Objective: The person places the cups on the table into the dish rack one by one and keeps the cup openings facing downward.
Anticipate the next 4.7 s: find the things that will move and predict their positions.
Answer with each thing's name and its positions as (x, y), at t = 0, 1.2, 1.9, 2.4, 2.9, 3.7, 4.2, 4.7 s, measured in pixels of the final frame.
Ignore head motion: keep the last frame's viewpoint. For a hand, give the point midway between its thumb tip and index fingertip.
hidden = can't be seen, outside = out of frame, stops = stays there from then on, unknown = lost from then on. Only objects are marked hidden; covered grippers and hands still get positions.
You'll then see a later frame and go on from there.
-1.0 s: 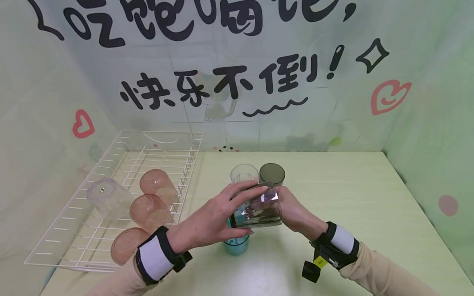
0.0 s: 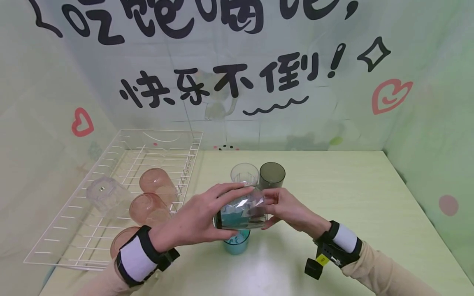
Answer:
smoky gray faceted glass: (241, 210) (148, 188) (105, 184) (78, 207) (75, 224) (90, 222) (95, 224) (97, 224)
left hand: (242, 210) (153, 193) (100, 198) (75, 207) (73, 221) (89, 220) (94, 222) (96, 222)
right hand: (250, 205) (261, 203) (265, 202) (266, 202) (265, 204) (266, 205) (266, 206) (269, 203)

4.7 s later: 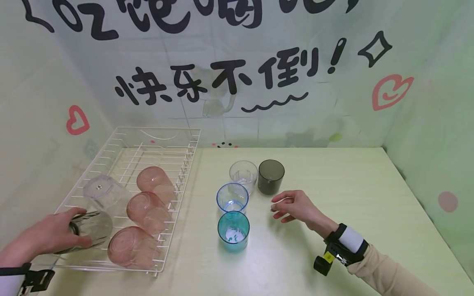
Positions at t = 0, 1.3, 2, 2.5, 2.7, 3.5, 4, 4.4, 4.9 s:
teal cup: (233, 230) (233, 230) (233, 230) (233, 230) (233, 230) (233, 231) (237, 231) (245, 230) (252, 232)
left hand: (93, 222) (93, 216) (93, 211) (98, 206) (101, 199) (135, 179) (171, 182) (181, 186) (188, 191)
right hand: (269, 202) (259, 210) (254, 210) (247, 215) (245, 216) (239, 220) (243, 221) (252, 222) (258, 223)

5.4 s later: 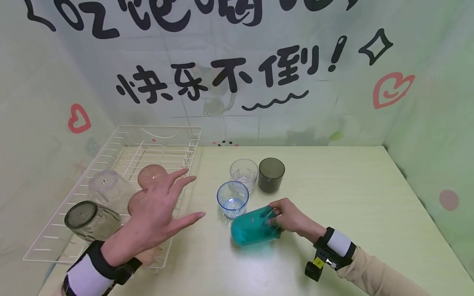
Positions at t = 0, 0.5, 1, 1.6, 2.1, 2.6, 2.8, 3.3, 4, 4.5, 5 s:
teal cup: (256, 227) (252, 216) (250, 214) (250, 216) (248, 216) (240, 214) (234, 211) (210, 196) (170, 170) (154, 154) (158, 146)
left hand: (197, 194) (220, 211) (239, 215) (245, 217) (244, 214) (237, 211) (232, 208) (207, 195) (169, 170) (153, 154) (156, 144)
right hand: (263, 216) (254, 208) (248, 203) (244, 204) (243, 205) (246, 207) (247, 206) (252, 210) (257, 213) (261, 213) (262, 217)

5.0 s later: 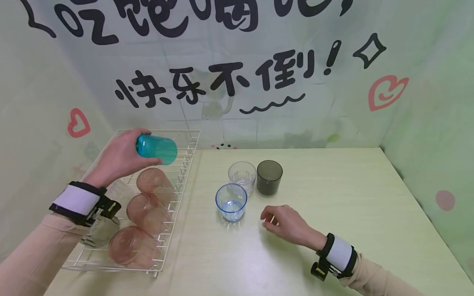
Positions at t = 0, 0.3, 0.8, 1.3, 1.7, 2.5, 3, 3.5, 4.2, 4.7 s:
teal cup: (156, 149) (163, 149) (163, 156) (164, 159) (166, 162) (169, 165) (168, 164) (163, 165) stops
left hand: (155, 147) (162, 146) (165, 153) (167, 157) (168, 159) (171, 159) (168, 156) (167, 150) (186, 156) (202, 174)

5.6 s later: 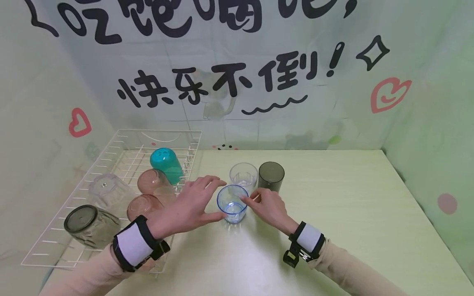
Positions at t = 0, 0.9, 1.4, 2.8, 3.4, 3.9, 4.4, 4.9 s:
clear blue-rimmed glass: (233, 204) (233, 203) (238, 204) (247, 208) (242, 202) (241, 199) (241, 200) (239, 203)
left hand: (223, 198) (230, 197) (227, 198) (221, 197) (228, 199) (234, 199) (239, 200) (238, 201)
right hand: (243, 197) (240, 197) (245, 200) (252, 201) (248, 196) (242, 196) (236, 197) (235, 195)

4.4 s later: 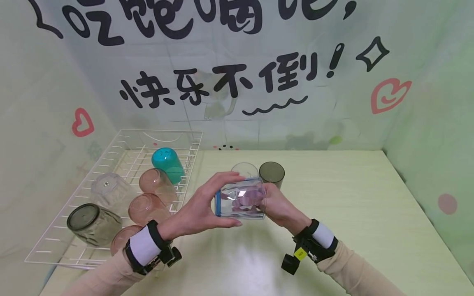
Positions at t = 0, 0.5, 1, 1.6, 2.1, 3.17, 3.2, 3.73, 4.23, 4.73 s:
clear blue-rimmed glass: (241, 200) (239, 202) (234, 200) (204, 187) (167, 161) (120, 150) (121, 150) (132, 157) (134, 164) (134, 167)
left hand: (239, 199) (238, 200) (233, 199) (205, 187) (170, 162) (122, 149) (122, 150) (133, 156) (130, 164) (129, 166)
right hand: (236, 196) (235, 194) (239, 194) (245, 201) (253, 201) (260, 203) (260, 203) (259, 205) stops

